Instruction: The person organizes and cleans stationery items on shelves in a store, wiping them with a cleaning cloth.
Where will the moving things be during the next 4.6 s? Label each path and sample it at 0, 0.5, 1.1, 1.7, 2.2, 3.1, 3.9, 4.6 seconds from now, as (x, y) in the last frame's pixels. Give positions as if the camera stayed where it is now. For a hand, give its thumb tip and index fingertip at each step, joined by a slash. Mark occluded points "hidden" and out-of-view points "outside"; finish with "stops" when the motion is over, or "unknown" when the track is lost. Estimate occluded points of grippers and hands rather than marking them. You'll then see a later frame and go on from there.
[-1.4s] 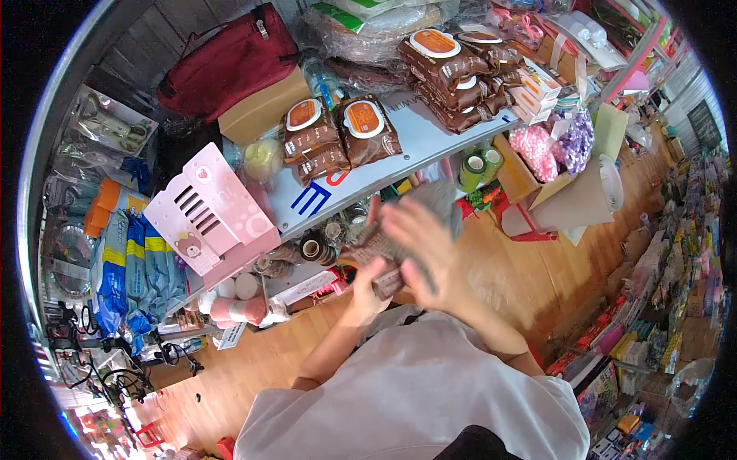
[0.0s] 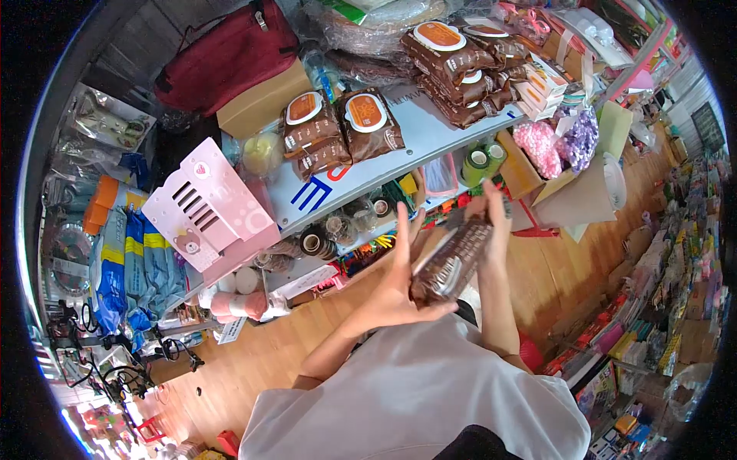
brown wet wipes pack: (451, 260) (462, 274) (407, 238) (405, 234) (393, 239) (362, 242) (363, 97) (363, 100)
grey cleaning cloth: (488, 214) (517, 214) (439, 245) (415, 235) (403, 260) (431, 298) (404, 145) (422, 139)
short stack of brown wet wipes packs: (370, 124) (370, 124) (370, 124) (370, 124) (370, 124) (370, 124) (370, 124) (374, 139)
left hand: (454, 308)/(400, 205) (435, 263)/(466, 259) (377, 251)/(399, 218) (388, 250)/(385, 225) (364, 279)/(354, 242) (340, 251)/(344, 228) (351, 262)/(350, 234) (337, 164)/(283, 123)
right hand: (493, 183)/(483, 206) (541, 196)/(514, 220) (401, 296)/(400, 242) (376, 274)/(370, 238) (368, 293)/(356, 264) (420, 299)/(419, 267) (392, 99)/(387, 108) (403, 150)/(414, 105)

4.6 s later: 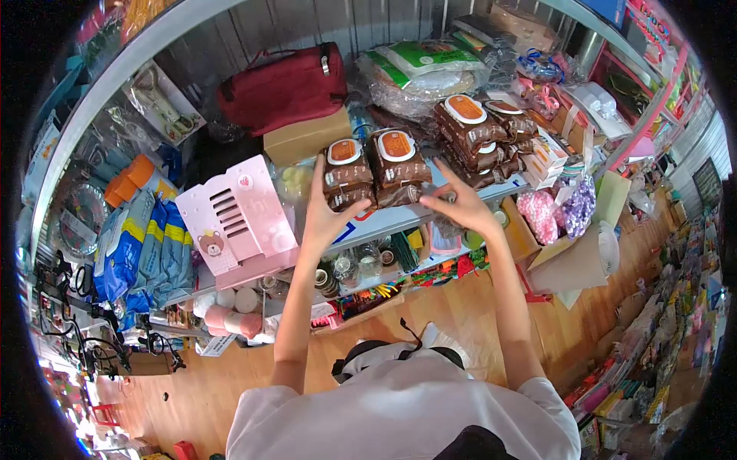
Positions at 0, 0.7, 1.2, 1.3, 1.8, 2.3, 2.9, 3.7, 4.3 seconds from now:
brown wet wipes pack: (397, 155) (425, 153) (433, 154) (433, 154) (433, 154) hidden hidden hidden hidden
grey cleaning cloth: (440, 195) (441, 194) (467, 247) (430, 273) (283, 383) (209, 415) (134, 417) (104, 417) (133, 391)
stack of brown wet wipes packs: (348, 175) (378, 174) (397, 166) (397, 166) (397, 166) hidden hidden hidden hidden
short stack of brown wet wipes packs: (400, 191) (425, 188) (438, 180) (438, 180) (438, 180) hidden hidden hidden hidden
left hand: (368, 205)/(328, 161) (395, 207)/(366, 160) (400, 241)/(353, 201) (368, 282)/(322, 257) (303, 393)/(279, 382) (249, 444)/(234, 443) (183, 446)/(182, 453) (133, 445)/(133, 449) (152, 439)/(156, 442)
right hand: (425, 203)/(437, 167) (436, 195)/(453, 155) (451, 238)/(450, 209) (414, 282)/(402, 261) (282, 395)/(263, 381) (213, 428)/(207, 422) (136, 421)/(134, 424) (103, 416)/(103, 420) (134, 397)/(134, 393)

